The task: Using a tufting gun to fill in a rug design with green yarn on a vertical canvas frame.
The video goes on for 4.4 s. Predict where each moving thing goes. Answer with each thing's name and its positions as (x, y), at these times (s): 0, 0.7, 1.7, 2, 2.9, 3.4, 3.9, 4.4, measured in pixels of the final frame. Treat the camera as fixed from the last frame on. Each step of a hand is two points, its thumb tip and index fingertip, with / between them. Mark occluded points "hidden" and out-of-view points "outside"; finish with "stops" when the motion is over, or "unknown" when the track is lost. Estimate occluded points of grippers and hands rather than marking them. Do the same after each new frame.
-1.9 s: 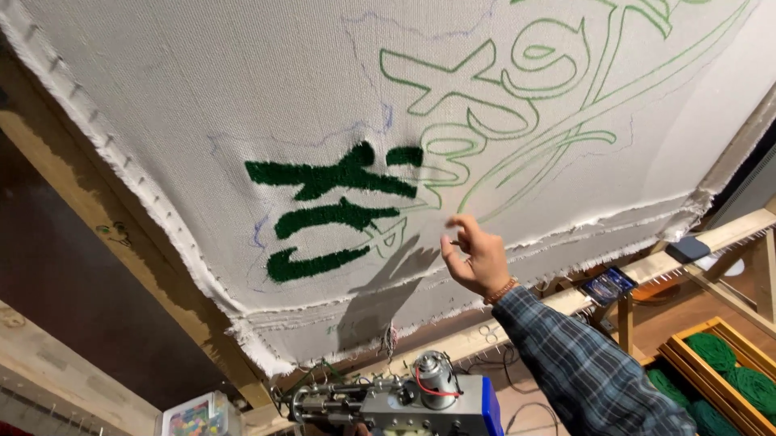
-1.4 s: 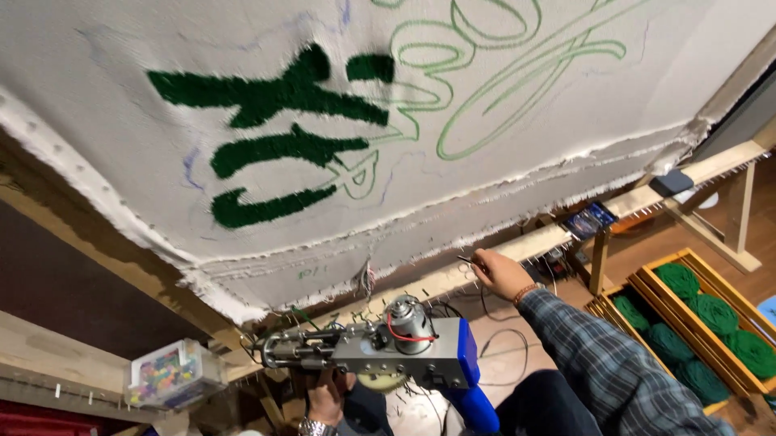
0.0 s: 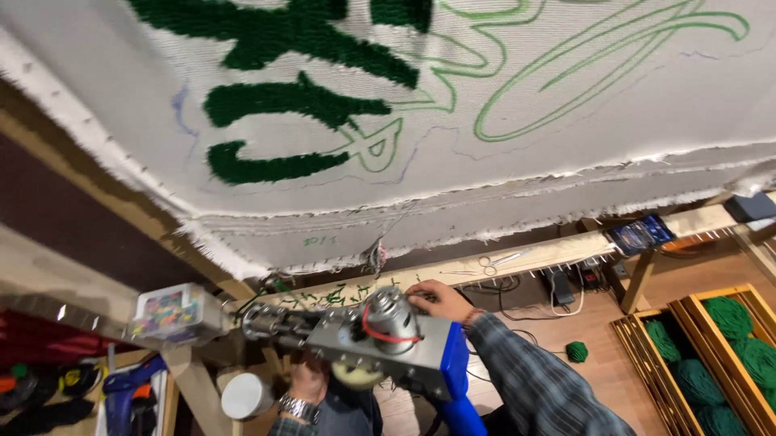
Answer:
silver and blue tufting gun: (376, 346) (451, 264) (587, 272) (658, 274) (718, 237) (696, 199) (662, 174) (601, 133)
left hand: (323, 359)/(327, 342) (347, 277)/(354, 297) (453, 235)/(431, 256) (497, 229)/(501, 245) (517, 163)/(519, 146) (523, 137)/(512, 126) (510, 119)/(498, 144) (488, 91)/(488, 90)
right hand: (416, 294)/(411, 293) (509, 314)/(484, 308) (606, 368)/(601, 362) (659, 360)/(661, 364) (726, 390)/(694, 311) (707, 338)/(699, 288) (662, 310)/(665, 273) (606, 251)/(638, 200)

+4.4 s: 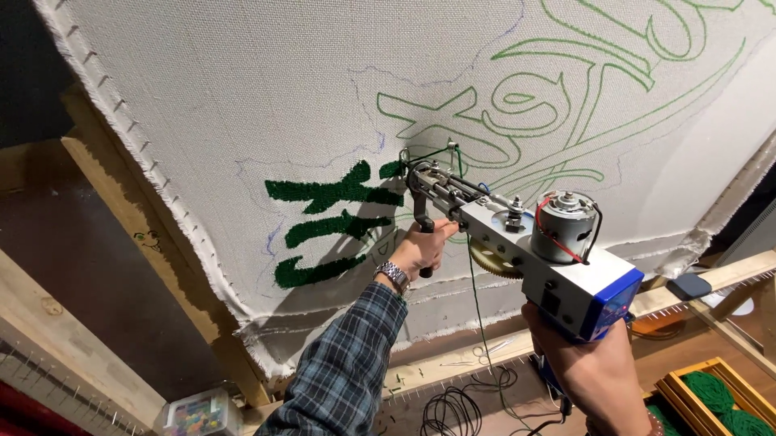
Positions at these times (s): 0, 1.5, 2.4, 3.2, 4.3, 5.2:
silver and blue tufting gun: (521, 248) (564, 280) (510, 237) (507, 231) (511, 225) (514, 221)
left hand: (456, 225)/(456, 222) (479, 248)/(483, 249) (448, 220)/(451, 220) (446, 212)/(445, 223) (443, 204)/(442, 220) (440, 204)/(441, 220)
right hand: (528, 312)/(541, 284) (573, 353)/(576, 331) (517, 308)/(525, 302) (513, 295)/(523, 301) (495, 292)/(491, 287) (492, 290)/(476, 273)

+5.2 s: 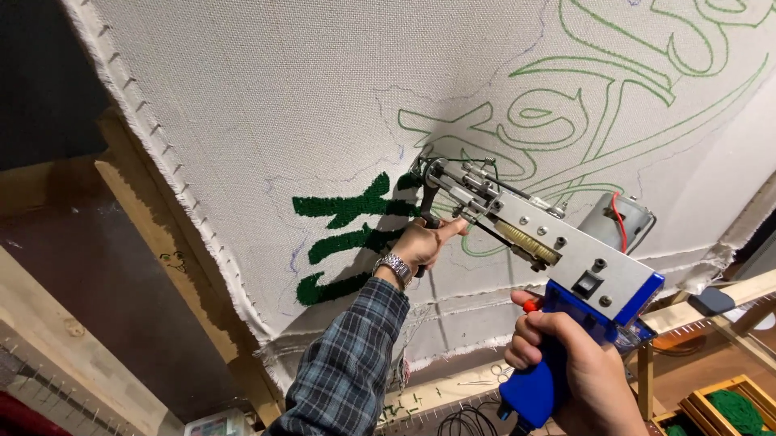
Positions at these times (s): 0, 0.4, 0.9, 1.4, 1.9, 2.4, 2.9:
silver and blue tufting gun: (548, 240) (549, 246) (545, 250) (541, 243) (546, 245) (559, 250) (631, 292)
left hand: (466, 221)/(466, 237) (459, 227)/(458, 241) (446, 227)/(445, 234) (440, 221)/(430, 229) (441, 220)/(441, 230) (457, 224)/(457, 236) (527, 269)/(526, 258)
right hand: (531, 313)/(511, 295) (530, 317)/(511, 299) (520, 320)/(504, 303) (516, 307)/(507, 296) (519, 305)/(511, 295) (539, 317)/(517, 296) (622, 381)/(647, 406)

